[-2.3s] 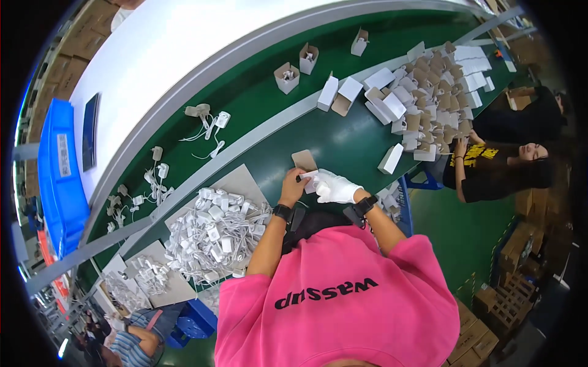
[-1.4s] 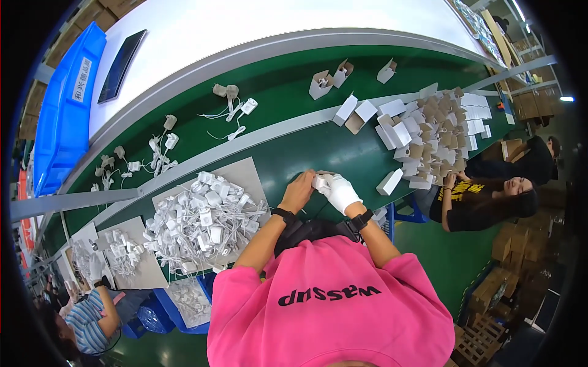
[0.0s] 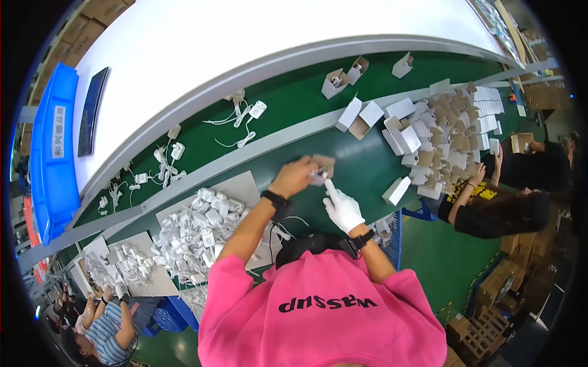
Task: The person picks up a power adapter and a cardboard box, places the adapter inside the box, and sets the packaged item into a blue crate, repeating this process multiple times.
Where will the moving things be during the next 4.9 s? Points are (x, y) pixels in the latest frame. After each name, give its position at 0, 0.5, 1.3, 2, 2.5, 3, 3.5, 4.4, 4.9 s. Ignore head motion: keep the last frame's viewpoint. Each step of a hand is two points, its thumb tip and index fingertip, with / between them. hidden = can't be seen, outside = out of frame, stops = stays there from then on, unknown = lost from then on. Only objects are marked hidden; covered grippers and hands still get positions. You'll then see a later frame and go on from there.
small white cardboard box: (322, 170) (265, 100) (322, 85) stops
white power adapter with cord: (257, 109) (294, 141) (365, 211) (363, 251) (359, 266) (339, 209) (365, 94) (318, 196) (310, 200)
small white cardboard box: (349, 114) (349, 114) (349, 114) (349, 114) (349, 114) (349, 114) (349, 116) (305, 174) (302, 183)
left hand: (310, 175)/(313, 165) (261, 126)/(254, 118) (330, 223)/(338, 208) (320, 214)/(324, 205) (327, 221)/(330, 215) (315, 197)/(317, 195) (307, 171)/(305, 160) (302, 189)/(297, 168) (300, 197)/(299, 178)
right hand: (327, 201)/(328, 182) (340, 188)/(340, 177) (366, 193)/(345, 187) (340, 220)/(350, 192) (340, 247)/(326, 217) (328, 219)/(317, 187) (353, 107)/(360, 90) (317, 200)/(319, 166) (310, 200)/(309, 172)

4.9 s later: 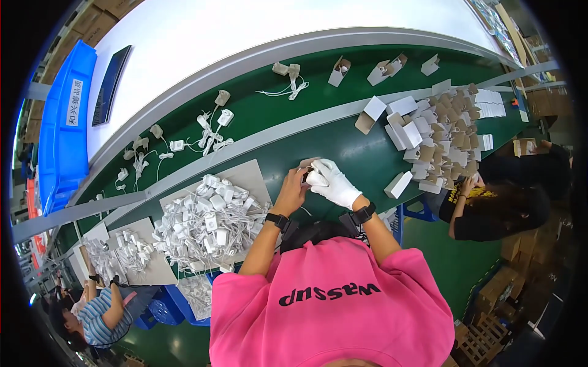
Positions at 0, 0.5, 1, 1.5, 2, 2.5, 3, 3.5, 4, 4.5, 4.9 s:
small white cardboard box: (308, 172) (310, 179) (316, 174) (307, 133) (299, 99) (293, 73) stops
white power adapter with cord: (156, 131) (156, 131) (156, 131) (156, 131) (156, 131) (156, 131) (156, 131) (156, 131) (173, 131) (191, 131) (351, 190)
small bunch of white power adapters: (288, 74) (288, 74) (288, 74) (294, 81) (298, 86) (229, 214) (241, 254) hidden hidden hidden hidden
bunch of white power adapters: (216, 122) (216, 122) (216, 122) (213, 133) (212, 140) (211, 145) (207, 206) (214, 194) hidden hidden hidden
left hand: (305, 187)/(305, 168) (305, 190)/(308, 174) (305, 183)/(307, 165) (247, 125)/(242, 118) (244, 132)/(233, 128) (208, 145)/(210, 134) (207, 232)/(201, 216) (203, 227)/(201, 215) (204, 148)/(198, 141) (228, 138)/(225, 126) (317, 215)/(318, 203)
right hand: (314, 188)/(315, 162) (313, 179)/(315, 175) (317, 185)/(317, 177) (314, 102)/(313, 98) (335, 106)/(332, 112) (290, 208)/(295, 212) (277, 240)/(272, 231) (294, 219)/(292, 210) (308, 194)/(307, 185) (305, 190)/(300, 183) (377, 179)/(359, 166)

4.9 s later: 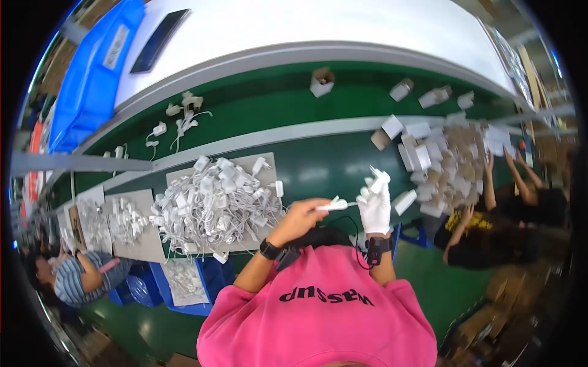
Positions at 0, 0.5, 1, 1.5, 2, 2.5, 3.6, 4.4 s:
white power adapter with cord: (379, 182) (349, 225) (345, 230) (361, 227) (359, 222) (370, 215) (382, 198) (358, 208)
small white cardboard box: (404, 202) (404, 202) (404, 202) (404, 202) (404, 202) (404, 202) (404, 202) (335, 183)
left hand: (327, 215)/(330, 204) (322, 208)/(328, 200) (328, 219)/(330, 217) (340, 206)/(343, 207) (335, 205)/(347, 203) (338, 202)/(343, 195) (323, 194)/(325, 189) (333, 182)/(332, 181)
right hand: (389, 190)/(374, 175) (335, 230)/(343, 204) (319, 236)/(331, 208) (336, 222)/(334, 202) (324, 217)/(330, 201) (336, 205)/(353, 187) (357, 193)/(364, 194) (339, 215)/(337, 202)

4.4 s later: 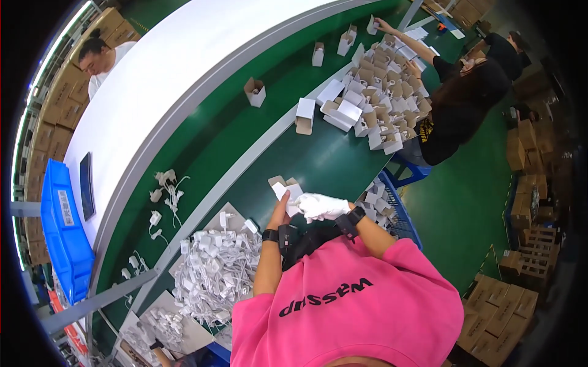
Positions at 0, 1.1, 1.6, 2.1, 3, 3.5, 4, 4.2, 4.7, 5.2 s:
white power adapter with cord: (303, 204) (295, 199) (300, 195) (246, 153) hidden hidden hidden hidden hidden hidden
small white cardboard box: (287, 193) (288, 199) (294, 192) (229, 136) (197, 163) stops
small white cardboard box: (305, 116) (305, 116) (305, 116) (305, 116) (281, 202) (272, 207) stops
white power adapter with cord: hidden hidden hidden hidden hidden (234, 245) (255, 260) (267, 262) (256, 262) (277, 225)
left hand: (288, 191)/(290, 190) (293, 208)/(285, 196) (297, 204)/(290, 191) (249, 157)/(238, 151) (251, 241)/(246, 236) (233, 248)/(231, 240) (216, 274)/(209, 270) (212, 307)/(201, 306) (222, 323)/(210, 323) (317, 246)/(306, 221)
right hand: (304, 217)/(297, 207) (294, 200)/(296, 191) (301, 202)/(300, 195) (307, 147)/(303, 142) (299, 212)/(297, 208) (302, 217)/(298, 210) (269, 247)/(261, 245) (261, 251)/(255, 266) (255, 256)/(243, 255) (283, 230)/(259, 205)

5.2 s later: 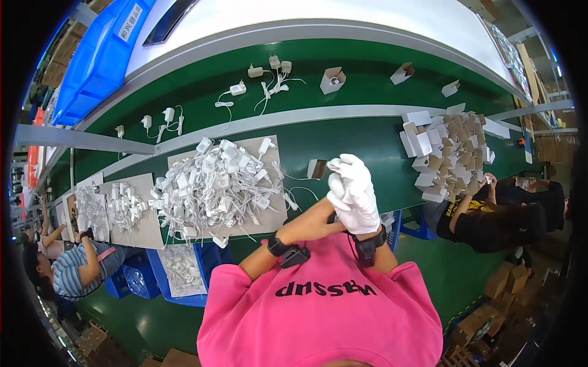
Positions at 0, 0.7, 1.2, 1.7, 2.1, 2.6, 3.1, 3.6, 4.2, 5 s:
small white cardboard box: (317, 169) (317, 169) (317, 169) (317, 169) (317, 169) (320, 171) (322, 167) (328, 171) (328, 173) (331, 169)
white power adapter with cord: (337, 183) (339, 202) (329, 199) (328, 188) (371, 178) (330, 184) (335, 179) (334, 180) (329, 176) (331, 171)
left hand: (348, 226)/(352, 200) (306, 198)/(310, 181) (307, 197)/(311, 184) (308, 186)/(314, 176) (320, 191)/(332, 179) (316, 182)/(315, 171) (323, 181)/(318, 170) (317, 176)/(320, 168) (318, 178)/(327, 166) (321, 179)/(327, 164)
right hand: (356, 191)/(344, 156) (337, 216)/(329, 188) (324, 212)/(320, 184) (322, 203)/(322, 178) (377, 170)/(373, 158) (325, 194)/(334, 169) (330, 187)/(334, 169) (330, 183)/(337, 165) (325, 175)/(332, 165) (326, 188)/(324, 172)

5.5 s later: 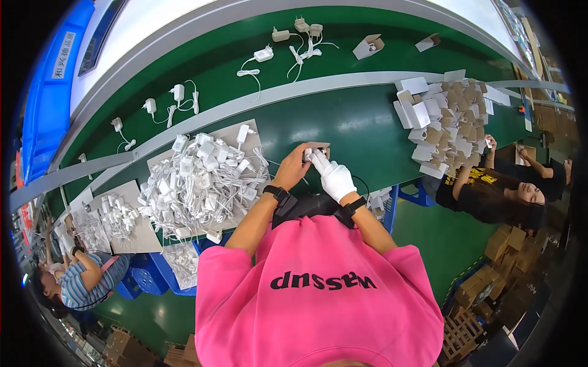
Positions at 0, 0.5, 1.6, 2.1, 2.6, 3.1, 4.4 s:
small white cardboard box: (317, 152) (272, 97) hidden hidden (259, 50) stops
white power adapter with cord: (312, 154) (269, 101) hidden hidden hidden hidden hidden
tangled bunch of white power adapters: (301, 38) (301, 38) (301, 38) (337, 50) (278, 112) (242, 155) (242, 155)
small white cardboard box: (420, 115) (420, 115) (420, 115) (420, 115) (397, 114) (338, 138) (347, 151)
small white cardboard box: (403, 115) (403, 115) (403, 115) (403, 115) (390, 110) (315, 153) (315, 153)
left hand: (308, 162)/(308, 144) (270, 110)/(262, 96) (292, 68)/(289, 63) (309, 62)/(309, 55) (264, 123)/(262, 111) (250, 193)/(249, 186) (301, 194)/(305, 176)
right hand: (325, 173)/(315, 155) (319, 173)/(307, 164) (363, 167)/(356, 157) (390, 144)/(388, 138) (392, 115)/(404, 107) (329, 155)/(343, 131) (375, 165)/(379, 145)

